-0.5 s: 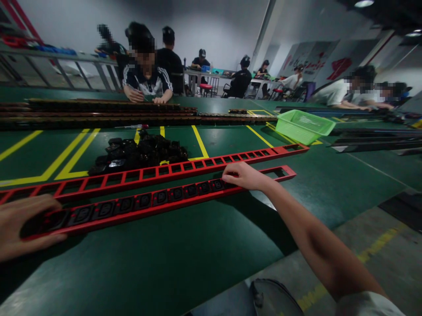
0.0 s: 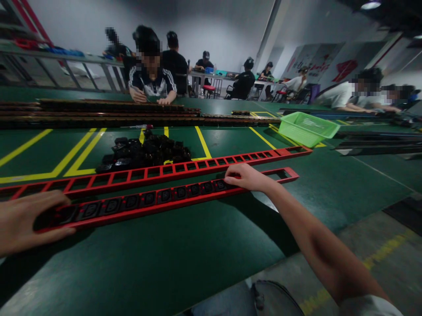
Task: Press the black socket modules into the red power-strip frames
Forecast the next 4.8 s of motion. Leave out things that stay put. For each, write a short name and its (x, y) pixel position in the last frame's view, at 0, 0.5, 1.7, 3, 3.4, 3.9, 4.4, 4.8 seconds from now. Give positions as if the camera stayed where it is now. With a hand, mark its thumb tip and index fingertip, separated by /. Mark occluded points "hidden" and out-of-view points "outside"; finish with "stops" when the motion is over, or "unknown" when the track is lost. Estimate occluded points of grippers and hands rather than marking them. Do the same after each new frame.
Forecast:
long red slotted power-strip frame: (112, 209) (114, 207) (119, 207) stops
right hand: (224, 179)/(226, 182) (224, 179)/(227, 181) (225, 183)/(216, 180) (223, 186)/(215, 186) (224, 186)/(215, 186) (223, 191)/(215, 186) (222, 190)/(216, 186) (219, 192)/(214, 186)

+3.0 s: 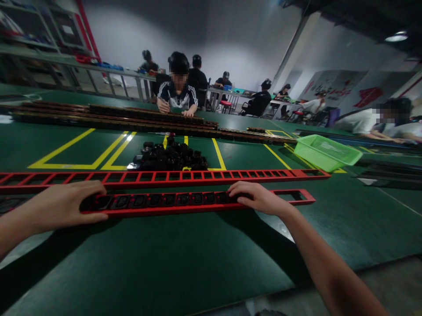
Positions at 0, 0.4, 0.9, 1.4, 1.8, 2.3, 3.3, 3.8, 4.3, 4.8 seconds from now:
right hand: (237, 199)/(229, 198) (237, 199)/(229, 198) (236, 203)/(229, 198) (236, 203)/(229, 198) (233, 205)/(228, 198) (227, 206)/(216, 200) (227, 209)/(215, 199) (227, 207)/(212, 196) (221, 208)/(204, 197) (221, 208)/(209, 191)

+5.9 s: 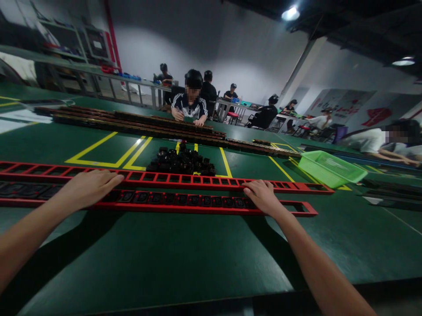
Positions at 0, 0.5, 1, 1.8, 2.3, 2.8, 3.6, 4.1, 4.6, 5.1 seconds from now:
long red slotted power-strip frame: (151, 177) (140, 177) (139, 177) (139, 179) (135, 174) (123, 175) (120, 175) (112, 174) (111, 176) (113, 178)
left hand: (120, 177)/(118, 180) (121, 173)/(119, 179) (122, 171)/(120, 183) (118, 173)/(114, 180) (100, 165)/(96, 171) (85, 164)/(86, 171) (77, 168)/(76, 174) (63, 165)/(66, 171) (66, 169)/(68, 174) (72, 175)/(68, 180)
right hand: (246, 187)/(242, 186) (248, 187)/(243, 187) (248, 188)/(243, 185) (254, 186)/(244, 184) (254, 188)/(242, 182) (243, 190)/(233, 185) (236, 187)/(226, 183) (229, 185)/(217, 182) (223, 187)/(216, 185) (222, 188)/(216, 187)

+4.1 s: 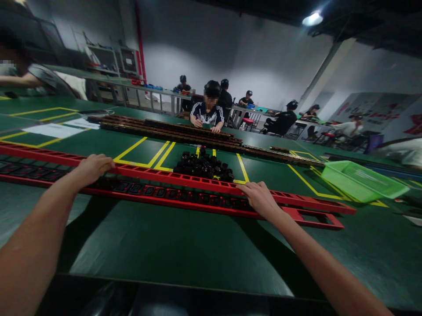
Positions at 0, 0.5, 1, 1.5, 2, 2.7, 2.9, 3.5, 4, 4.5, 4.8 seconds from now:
long red slotted power-strip frame: (148, 192) (148, 192) (148, 192) (148, 192) (148, 192) (146, 192) (146, 192) (133, 227) (132, 242) (145, 248) (145, 248)
long red slotted power-strip frame: (148, 174) (147, 176) (148, 178) (150, 178) (150, 178) (150, 178) (150, 178) (150, 178) (150, 178) (150, 178) (170, 179)
left hand: (112, 164)/(112, 169) (114, 168)/(114, 172) (119, 173)/(114, 177) (122, 170)/(116, 173) (154, 186)/(149, 188) (100, 192)/(97, 177) (100, 191)/(98, 180) unknown
right hand: (248, 191)/(236, 187) (242, 192)/(235, 190) (240, 193)/(235, 192) (241, 195)/(240, 196) (234, 216)/(234, 199) (232, 215)/(232, 197) (232, 215)/(232, 197) (249, 248)/(246, 225) (250, 259)/(248, 235) (250, 208)/(251, 196) (254, 202)/(251, 197)

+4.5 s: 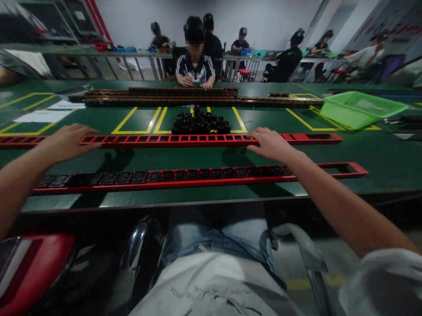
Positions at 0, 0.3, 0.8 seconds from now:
long red slotted power-strip frame: (154, 140) (171, 140) (169, 146)
left hand: (100, 145)/(97, 137) (109, 146)/(107, 146) (94, 152)/(92, 153)
right hand: (248, 147)/(248, 139) (252, 145)/(249, 141) (260, 150)/(259, 149)

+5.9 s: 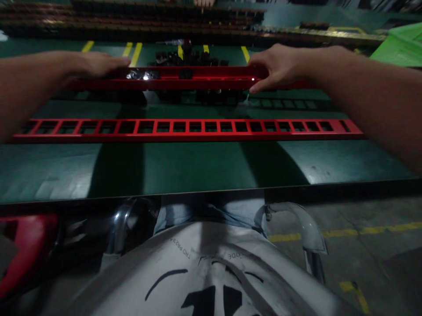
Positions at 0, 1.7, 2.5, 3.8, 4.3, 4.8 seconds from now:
long red slotted power-strip frame: (165, 78) (165, 84) (158, 100) (143, 111) stops
bunch of black socket modules: hidden hidden outside outside (51, 78) (86, 80)
small bunch of black socket modules: hidden hidden (305, 77) (305, 77) (282, 74) (263, 71)
left hand: (131, 62)/(117, 75) (127, 54)/(112, 77) (123, 89)/(111, 92) unknown
right hand: (250, 91)/(249, 75) (258, 94)/(267, 92) (247, 106)/(257, 105) (320, 45)/(329, 41) unknown

